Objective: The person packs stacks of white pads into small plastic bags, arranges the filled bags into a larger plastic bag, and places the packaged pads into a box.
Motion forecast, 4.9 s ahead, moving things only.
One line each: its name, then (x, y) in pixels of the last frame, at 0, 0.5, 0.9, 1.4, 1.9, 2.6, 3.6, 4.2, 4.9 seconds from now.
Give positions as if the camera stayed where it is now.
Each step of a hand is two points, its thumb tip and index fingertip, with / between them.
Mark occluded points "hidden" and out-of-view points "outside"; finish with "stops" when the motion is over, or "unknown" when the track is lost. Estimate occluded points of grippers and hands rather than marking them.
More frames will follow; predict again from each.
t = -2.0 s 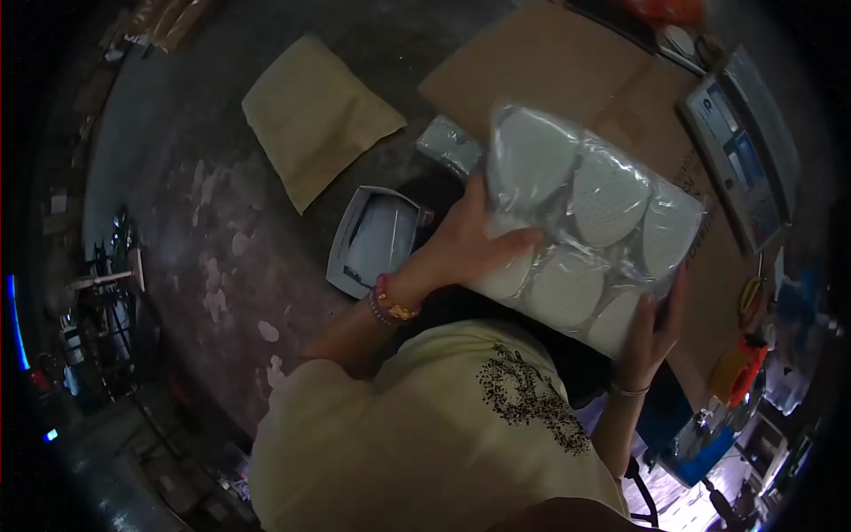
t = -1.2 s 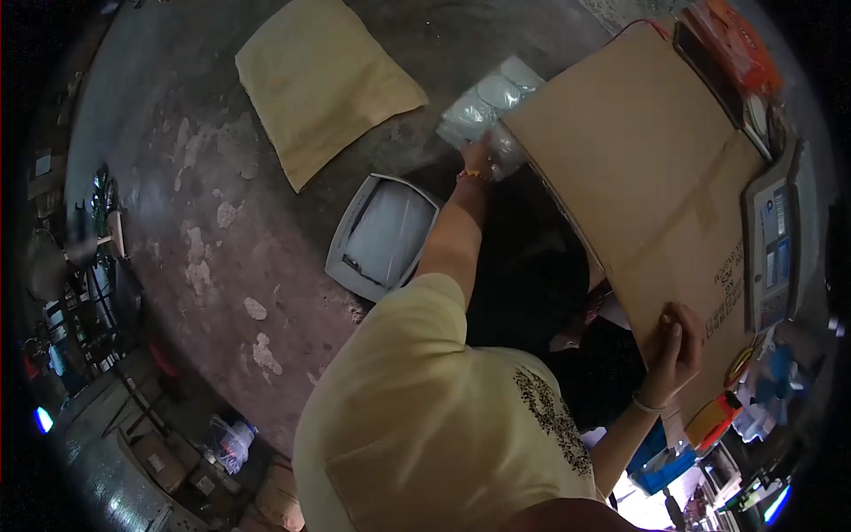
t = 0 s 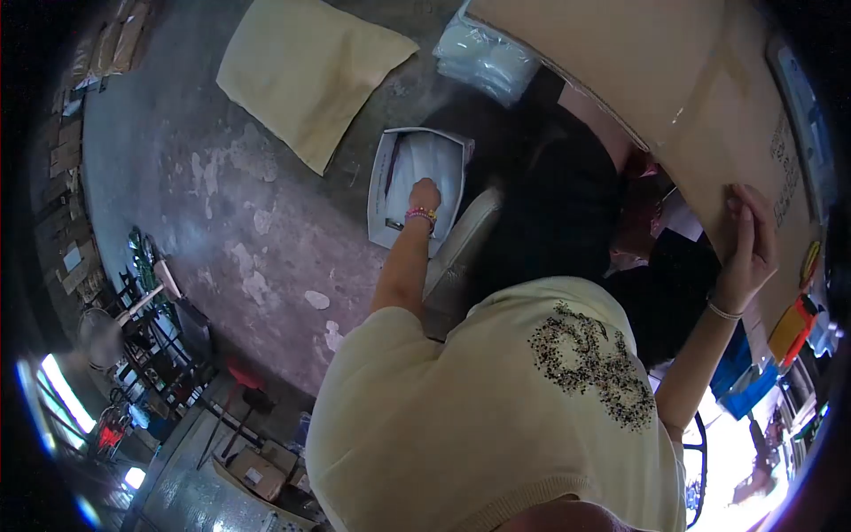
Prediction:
large clear plastic bag: (420, 173) (410, 185) (565, 19) (771, 201) (757, 212) (750, 230) (746, 267) (754, 256) (763, 168)
left hand: (434, 187)/(428, 191) (422, 168)/(429, 161) (759, 142)/(742, 118) (814, 272)/(824, 234) (785, 188)/(786, 141) (767, 129)/(764, 124) (770, 290)/(793, 247) (766, 247)/(780, 208) (813, 298)/(829, 268)
right hand: (743, 207)/(737, 191) (738, 243)/(740, 228) (769, 250)/(773, 213) (812, 302)/(821, 268) (811, 312)/(819, 273) (794, 316)/(808, 309) (759, 311)/(761, 309) (788, 315)/(806, 311) (767, 264)/(796, 253)

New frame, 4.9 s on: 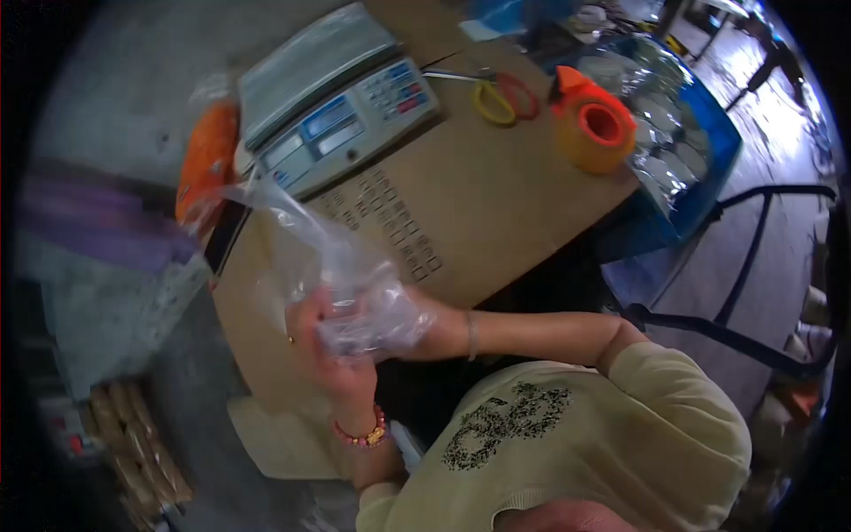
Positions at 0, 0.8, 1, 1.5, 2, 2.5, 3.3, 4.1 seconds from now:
large clear plastic bag: (339, 286) (297, 245) (302, 241) (306, 247) stops
stack of white pads in small bags: (637, 129) (637, 129) (637, 129) (637, 129) (643, 127) (666, 129) (619, 109) (532, 194)
left hand: (352, 318)/(321, 295) (300, 256)/(270, 228) (407, 249)/(390, 224) (425, 243)/(425, 223) (423, 246)/(422, 227) (423, 247)/(421, 229) (418, 249)/(417, 230) (550, 256)/(468, 171)
right hand: (365, 345)/(343, 322) (677, 138)/(670, 131) (667, 109)/(672, 107) (657, 107)/(673, 97) (632, 124)/(637, 125) (659, 117)/(653, 109) (611, 129)/(609, 124) (548, 245)/(550, 135)

